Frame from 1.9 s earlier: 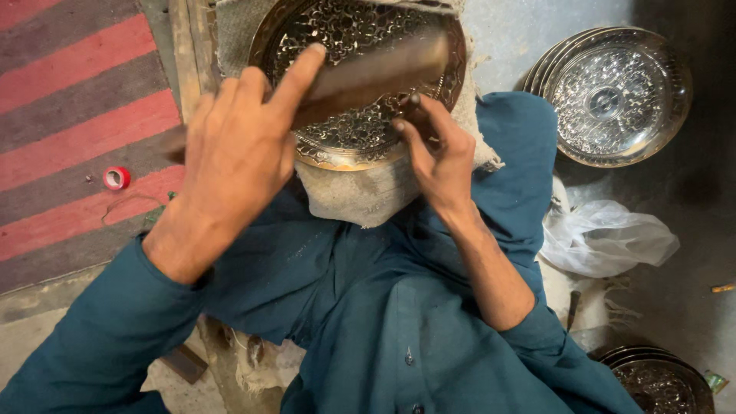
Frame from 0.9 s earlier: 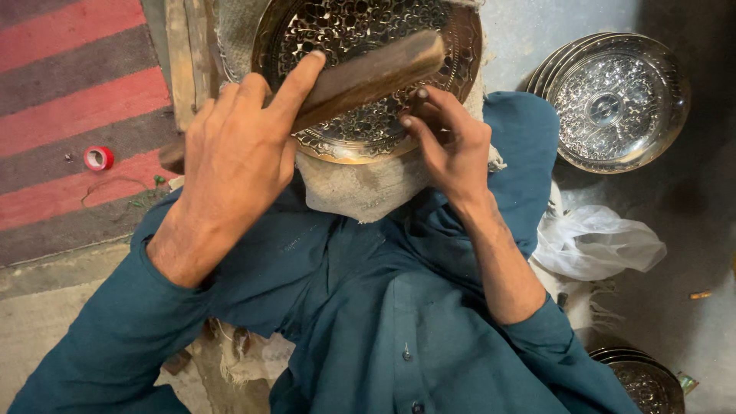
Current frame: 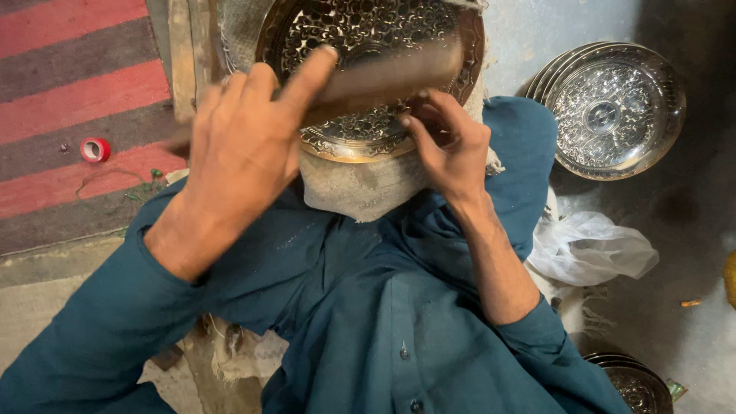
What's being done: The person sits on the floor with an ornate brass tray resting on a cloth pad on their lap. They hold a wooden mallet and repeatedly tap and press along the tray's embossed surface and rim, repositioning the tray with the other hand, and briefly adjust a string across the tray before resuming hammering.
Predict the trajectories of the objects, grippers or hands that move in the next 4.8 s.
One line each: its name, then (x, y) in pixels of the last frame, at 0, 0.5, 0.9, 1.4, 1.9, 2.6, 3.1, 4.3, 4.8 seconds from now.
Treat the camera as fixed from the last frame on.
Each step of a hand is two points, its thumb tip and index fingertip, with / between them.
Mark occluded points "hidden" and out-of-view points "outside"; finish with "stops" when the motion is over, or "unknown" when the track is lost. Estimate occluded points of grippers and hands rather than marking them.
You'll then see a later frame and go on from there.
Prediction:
wooden mallet stick: (316, 99) (287, 106) (291, 104) (277, 114) (322, 92) (335, 92) (328, 87) (327, 83) (337, 91)
left hand: (282, 112)/(328, 51) (271, 107)/(319, 50) (272, 107)/(321, 48) (267, 112)/(311, 53) (293, 128)/(320, 51) (292, 130)/(330, 59) (282, 128)/(320, 61) (303, 136)/(317, 58) (288, 141)/(319, 71)

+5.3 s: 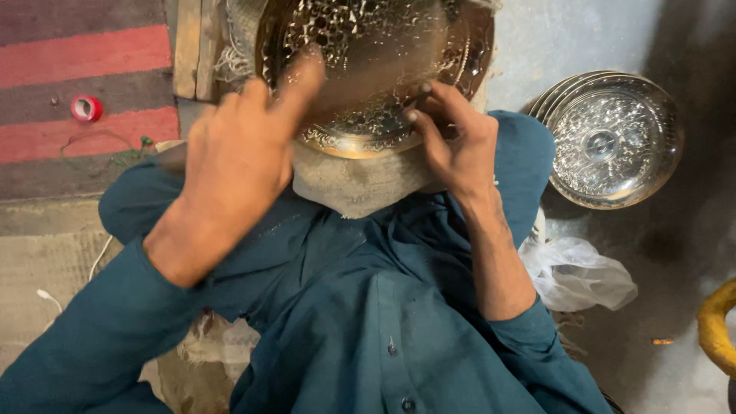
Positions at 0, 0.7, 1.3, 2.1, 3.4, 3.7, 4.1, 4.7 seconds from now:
wooden mallet stick: (313, 101) (325, 73) (321, 93) (327, 81) (322, 76) (314, 61) (331, 93) (331, 81)
small metal punch: (421, 93) (425, 91) (429, 89) (426, 87) (431, 82) stops
left hand: (285, 128)/(308, 45) (279, 123)/(311, 41) (288, 126)/(323, 43) (275, 113)/(333, 41) (289, 139)/(299, 50) (307, 134)/(306, 45) (293, 132)/(324, 52) (286, 117)/(327, 38)
right hand: (417, 112)/(425, 83) (417, 109)/(428, 78) (420, 106)/(432, 78) (417, 107)/(431, 78) (424, 103)/(431, 74) (424, 105)/(432, 73) (419, 104)/(432, 77) (423, 102)/(436, 70)

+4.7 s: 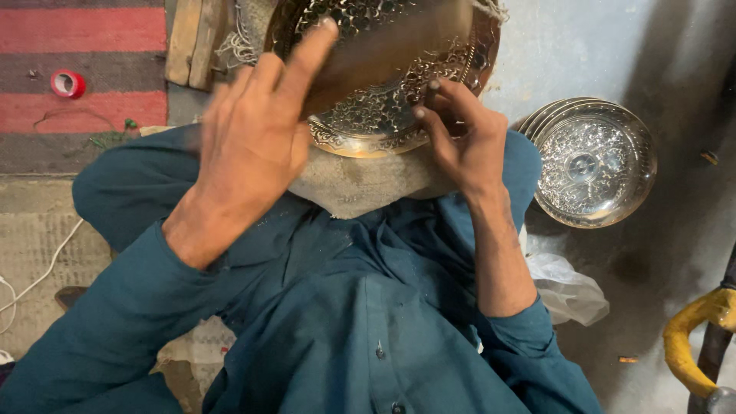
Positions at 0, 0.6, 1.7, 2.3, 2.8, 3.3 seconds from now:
wooden mallet stick: (333, 78) (333, 78) (321, 102) (320, 95) (313, 99) (295, 102)
left hand: (285, 110)/(335, 34) (289, 118)/(329, 37) (289, 126)/(333, 53) (287, 120)/(328, 47) (288, 129)/(319, 46) (274, 106)/(325, 42)

